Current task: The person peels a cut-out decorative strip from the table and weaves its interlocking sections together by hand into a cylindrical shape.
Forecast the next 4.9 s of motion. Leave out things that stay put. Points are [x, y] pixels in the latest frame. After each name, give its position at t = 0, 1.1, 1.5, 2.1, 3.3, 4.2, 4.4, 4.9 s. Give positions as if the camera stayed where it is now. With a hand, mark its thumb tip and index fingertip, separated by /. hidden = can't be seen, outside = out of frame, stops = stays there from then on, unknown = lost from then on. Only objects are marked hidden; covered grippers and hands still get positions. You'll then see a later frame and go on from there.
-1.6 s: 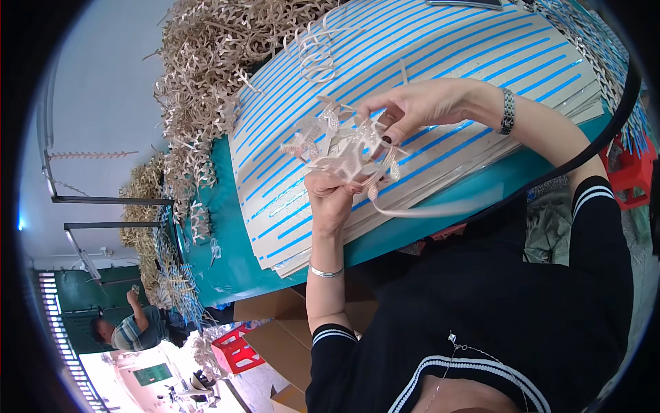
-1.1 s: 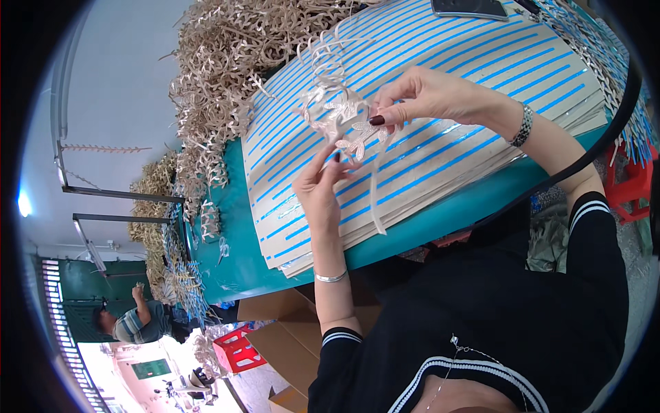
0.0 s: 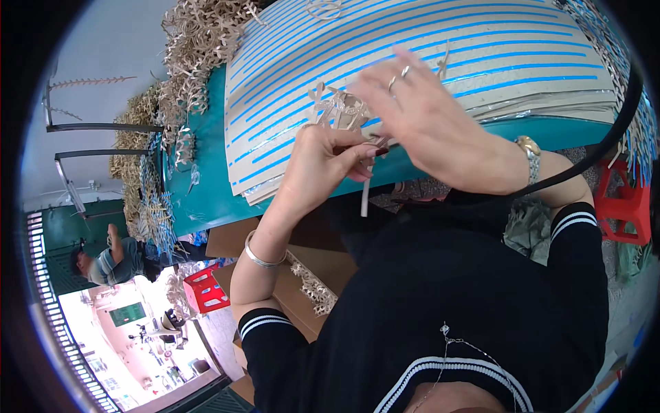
metallic leaf-pattern strip: [342, 112] [348, 124] [320, 116] [326, 118] [299, 76] [329, 82] [324, 86] [329, 93]
left hand: [368, 148]/[374, 143] [363, 168]/[370, 161] [348, 169]/[347, 160] [340, 177]/[338, 173] [297, 136]/[301, 115] [362, 116]/[362, 110] [362, 123]/[361, 114] [367, 126]/[365, 125]
right hand: [385, 124]/[365, 105] [429, 108]/[421, 101] [413, 105]/[410, 92] [385, 91]/[384, 86] [366, 89]/[361, 92] [396, 67]/[377, 37] [437, 58]/[421, 33] [428, 73]/[432, 66]

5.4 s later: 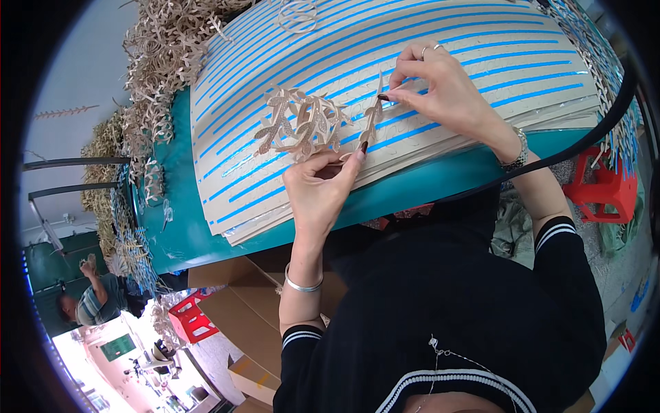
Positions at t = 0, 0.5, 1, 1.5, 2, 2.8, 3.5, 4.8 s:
metallic leaf-pattern strip: [306, 124] [308, 124] [308, 126] [304, 127] [304, 125] [299, 139] [300, 114] [368, 131]
left hand: [358, 154]/[352, 157] [361, 147]/[347, 155] [361, 149]/[348, 154] [358, 148]/[347, 155] [358, 149]/[349, 153] [355, 161]/[351, 163] [362, 150]/[364, 145] [347, 161]/[345, 117]
right hand: [394, 93]/[397, 86] [392, 98]/[395, 91] [396, 77]/[387, 58] [395, 86]/[382, 79] [399, 87]/[381, 80] [404, 59]/[387, 56] [406, 43]/[386, 55] outside/[321, 19]

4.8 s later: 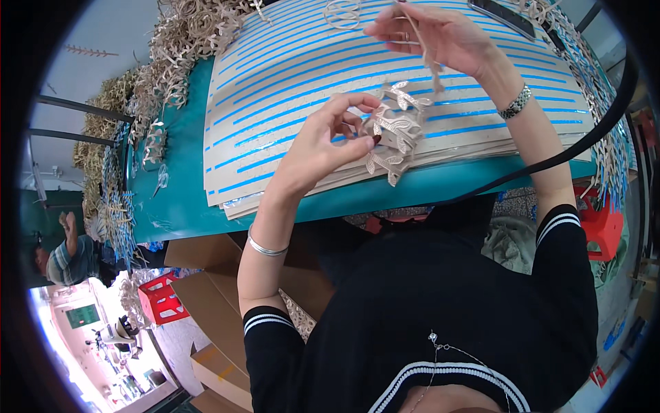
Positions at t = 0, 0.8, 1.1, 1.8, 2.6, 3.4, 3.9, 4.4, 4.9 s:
metallic leaf-pattern strip: [397, 124] [406, 119] [404, 124] [385, 58] [354, 46] [360, 57] [367, 62] [371, 64] [355, 59]
left hand: [375, 145]/[377, 108] [402, 134]/[388, 104] [401, 140]/[394, 110] [354, 102]/[329, 78] [364, 81]/[354, 80] [367, 92]/[360, 79] [382, 96]/[376, 85] [376, 91]/[377, 82] [358, 85]/[367, 70]
right hand: [405, 4]/[377, 19] [444, 109]/[441, 95] [425, 130]/[425, 118] [409, 69]/[418, 65] [400, 68]/[395, 61] [401, 66]/[399, 60] [402, 77]/[401, 75] [401, 84]/[402, 81] [384, 78]/[388, 73]

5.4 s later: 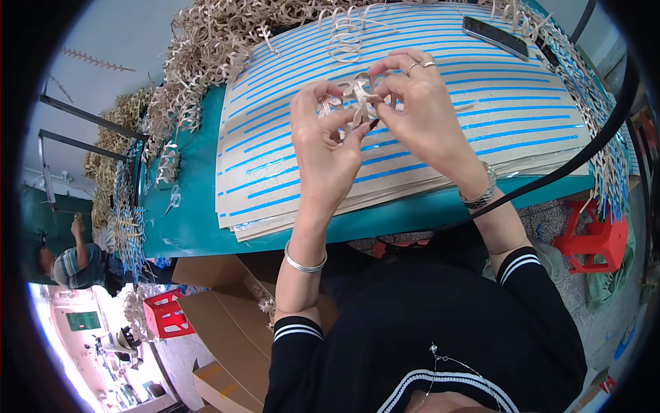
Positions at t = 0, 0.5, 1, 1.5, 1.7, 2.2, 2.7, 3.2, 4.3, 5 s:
metallic leaf-pattern strip: [353, 100] [364, 102] [361, 103] [360, 101] [359, 99] [336, 103] [338, 92] [330, 106] [411, 96] [413, 100]
smartphone: [495, 37] [495, 37] [495, 37] [495, 37] [495, 37] [495, 37] [495, 37] [492, 40] [491, 55] [491, 55]
left hand: [368, 127]/[366, 114] [367, 107]/[365, 99] [363, 101]/[361, 98] [368, 109]/[365, 104] [367, 113]/[364, 107] [336, 114]/[333, 106] [321, 107]/[324, 100] [314, 115]/[313, 117] [410, 121]/[407, 121] [417, 124]/[408, 122]
right hand: [382, 100]/[383, 95] [389, 108]/[390, 105] [384, 114]/[386, 112] [392, 100]/[390, 97] [388, 97]/[388, 93] [368, 98]/[364, 90] [453, 56]/[454, 46] [506, 60]/[513, 31] [430, 135]/[433, 99] [437, 124]/[445, 117]

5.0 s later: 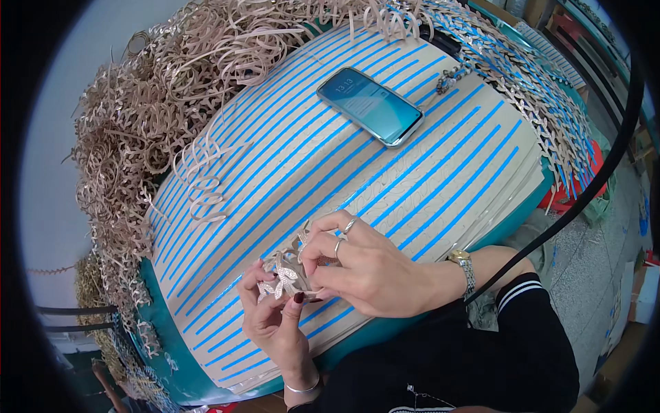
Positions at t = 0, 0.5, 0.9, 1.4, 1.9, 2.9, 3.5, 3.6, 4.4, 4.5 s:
metallic leaf-pattern strip: [287, 274] [297, 283] [303, 282] [306, 276] [287, 286] [285, 298] [275, 303] [272, 301] [286, 270] [285, 270]
left hand: [304, 294]/[296, 296] [322, 305]/[307, 303] [318, 298]/[308, 298] [300, 283]/[303, 273] [304, 297]/[298, 296] [306, 309]/[296, 298] [299, 320]/[285, 324] [296, 318]/[282, 324] [295, 299]/[284, 307] [292, 297]/[281, 302]
right hand: [322, 291]/[325, 284] [338, 294]/[339, 292] [346, 290]/[347, 286] [333, 267]/[330, 266] [311, 291]/[317, 285] [309, 297]/[305, 300] [315, 322]/[314, 309] [319, 320]/[314, 312] [333, 261]/[325, 251] [406, 113]/[390, 103]

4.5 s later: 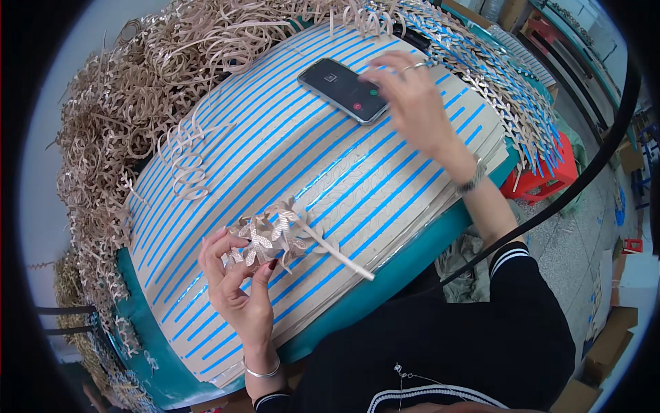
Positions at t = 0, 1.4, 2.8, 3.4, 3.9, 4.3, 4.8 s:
metallic leaf-pattern strip: [268, 235] [274, 225] [267, 233] [272, 236] [273, 241] [264, 234] [254, 217]
left hand: [275, 263]/[264, 269] [266, 249]/[261, 243] [275, 246]/[269, 243] [292, 259]/[281, 257] [292, 260]/[287, 256] [273, 245]/[271, 235] [223, 216]/[233, 204]
right hand: [382, 93]/[369, 83] [424, 84]/[402, 75] [295, 254]/[282, 233] [302, 261]/[301, 253] [299, 262]/[303, 259] [285, 242]/[278, 240] [359, 301]/[336, 296]

